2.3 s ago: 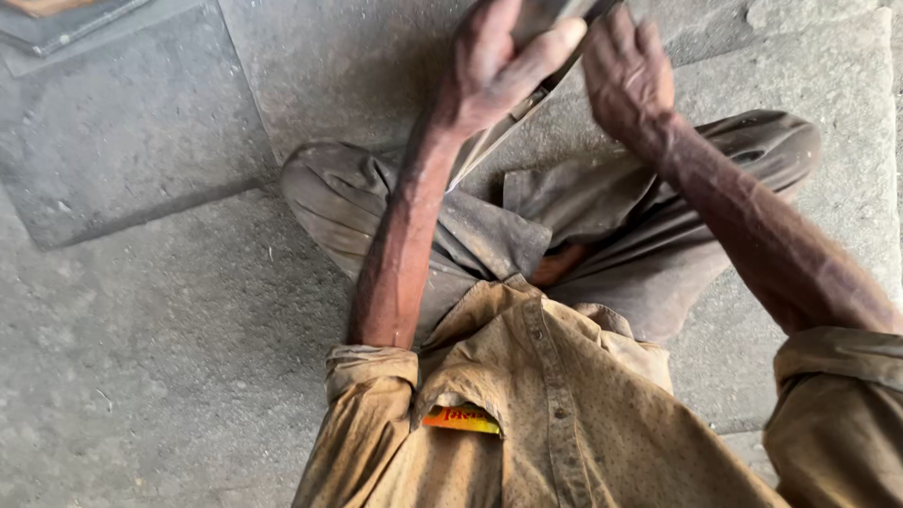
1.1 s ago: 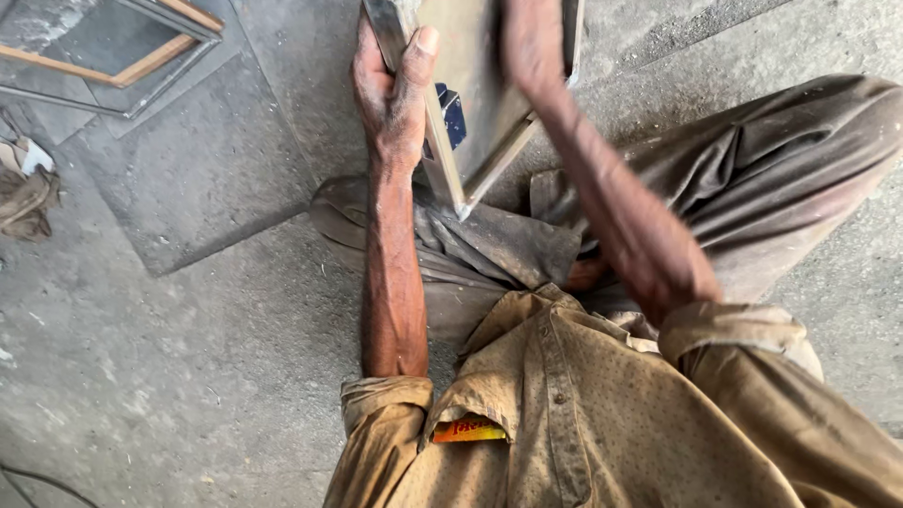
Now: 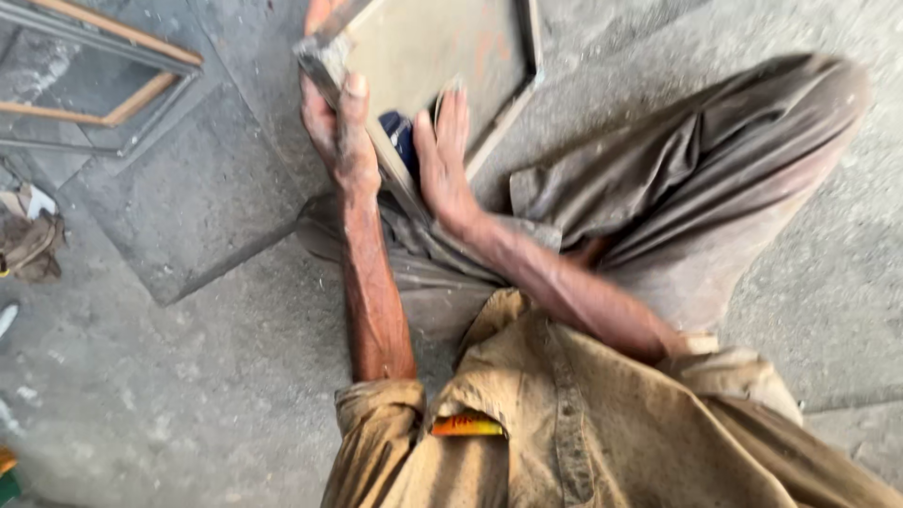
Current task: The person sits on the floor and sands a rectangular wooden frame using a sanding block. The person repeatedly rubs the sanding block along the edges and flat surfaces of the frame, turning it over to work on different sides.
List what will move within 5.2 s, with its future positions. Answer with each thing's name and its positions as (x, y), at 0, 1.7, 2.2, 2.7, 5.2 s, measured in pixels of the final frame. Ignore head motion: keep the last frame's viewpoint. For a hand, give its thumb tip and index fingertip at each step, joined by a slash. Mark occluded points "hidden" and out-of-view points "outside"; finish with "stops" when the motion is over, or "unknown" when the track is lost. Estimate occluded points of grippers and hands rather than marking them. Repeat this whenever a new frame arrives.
small metal door panel with pink face: (430, 71) hidden hidden (428, 119) (446, 117)
dark sandpaper piece: (443, 107) (467, 97) hidden hidden hidden
right hand: (430, 108)/(458, 73) (460, 128)/(449, 99) unknown

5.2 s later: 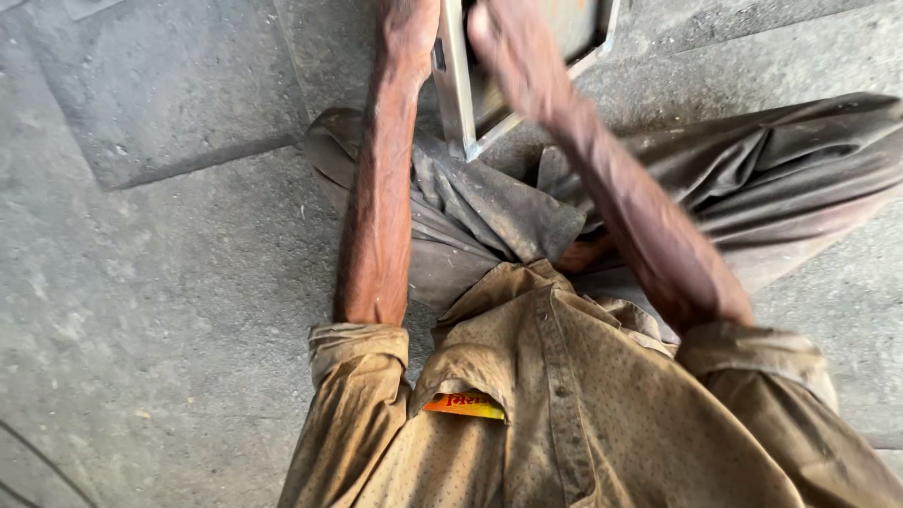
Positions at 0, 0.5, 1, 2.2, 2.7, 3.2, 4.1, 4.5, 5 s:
small metal door panel with pink face: (515, 35) (482, 11) outside outside outside (563, 45) (562, 43) (555, 3) (557, 28)
dark sandpaper piece: hidden outside (739, 54) (753, 67) (753, 62) (742, 33) hidden hidden hidden
left hand: outside outside outside (539, 114)/(501, 77) (487, 58)/(476, 41) (442, 36)/(476, 33) (438, 63)/(470, 55) (397, 46)/(413, 2) (437, 67)/(479, 60)
right hand: (492, 21)/outside outside (815, 21)/(782, 13) (823, 37)/(796, 26) (826, 37)/(796, 23) (742, 39)/outside (571, 26)/outside outside outside

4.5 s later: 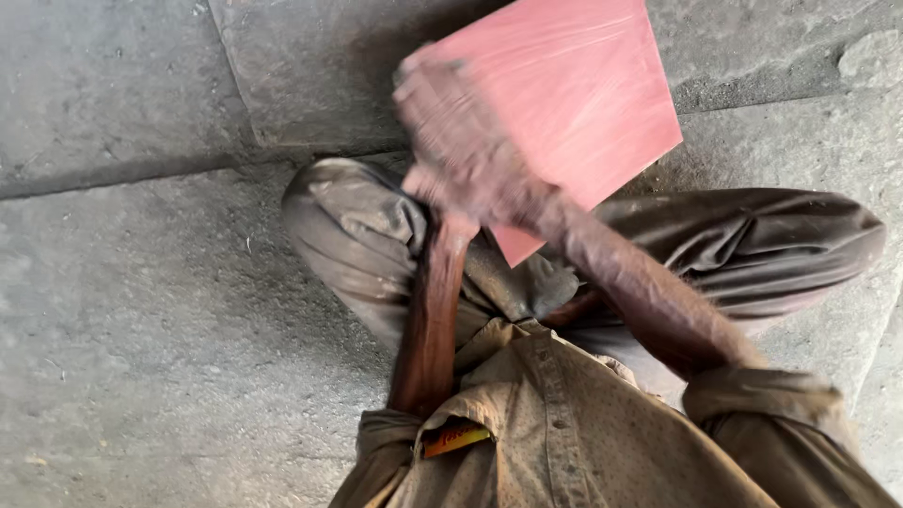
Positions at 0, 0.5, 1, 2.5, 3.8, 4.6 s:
small metal door panel with pink face: (550, 113) (531, 99) (545, 112) (537, 119) (523, 119) (520, 119)
left hand: (386, 137)/(394, 70) (408, 124)/(446, 109) (419, 122)/(456, 105) (422, 143)/(445, 122) (424, 132)/(421, 113) (404, 138)/(440, 111)
right hand: (552, 67)/(587, 19) (555, 60)/(592, 21) (543, 76)/(579, 38) (630, 137)/(683, 126) (581, 91)/(629, 46) (581, 128)/(624, 88)

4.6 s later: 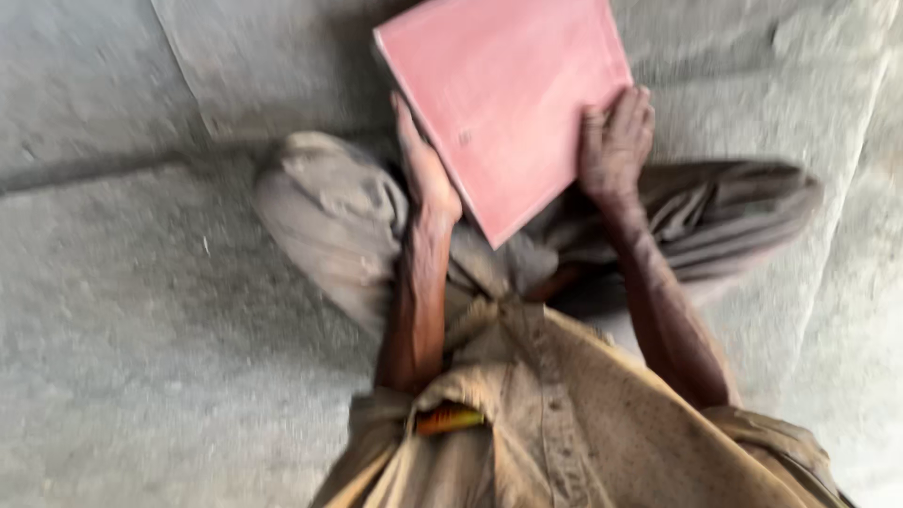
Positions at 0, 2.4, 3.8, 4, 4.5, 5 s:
dark sandpaper piece: hidden (594, 146) (534, 116) (545, 114) (573, 100) outside
right hand: (561, 107)/(597, 70) (613, 164)/(628, 94) (560, 130)/(559, 83) (576, 120)/(571, 77) (600, 107)/(611, 64) outside

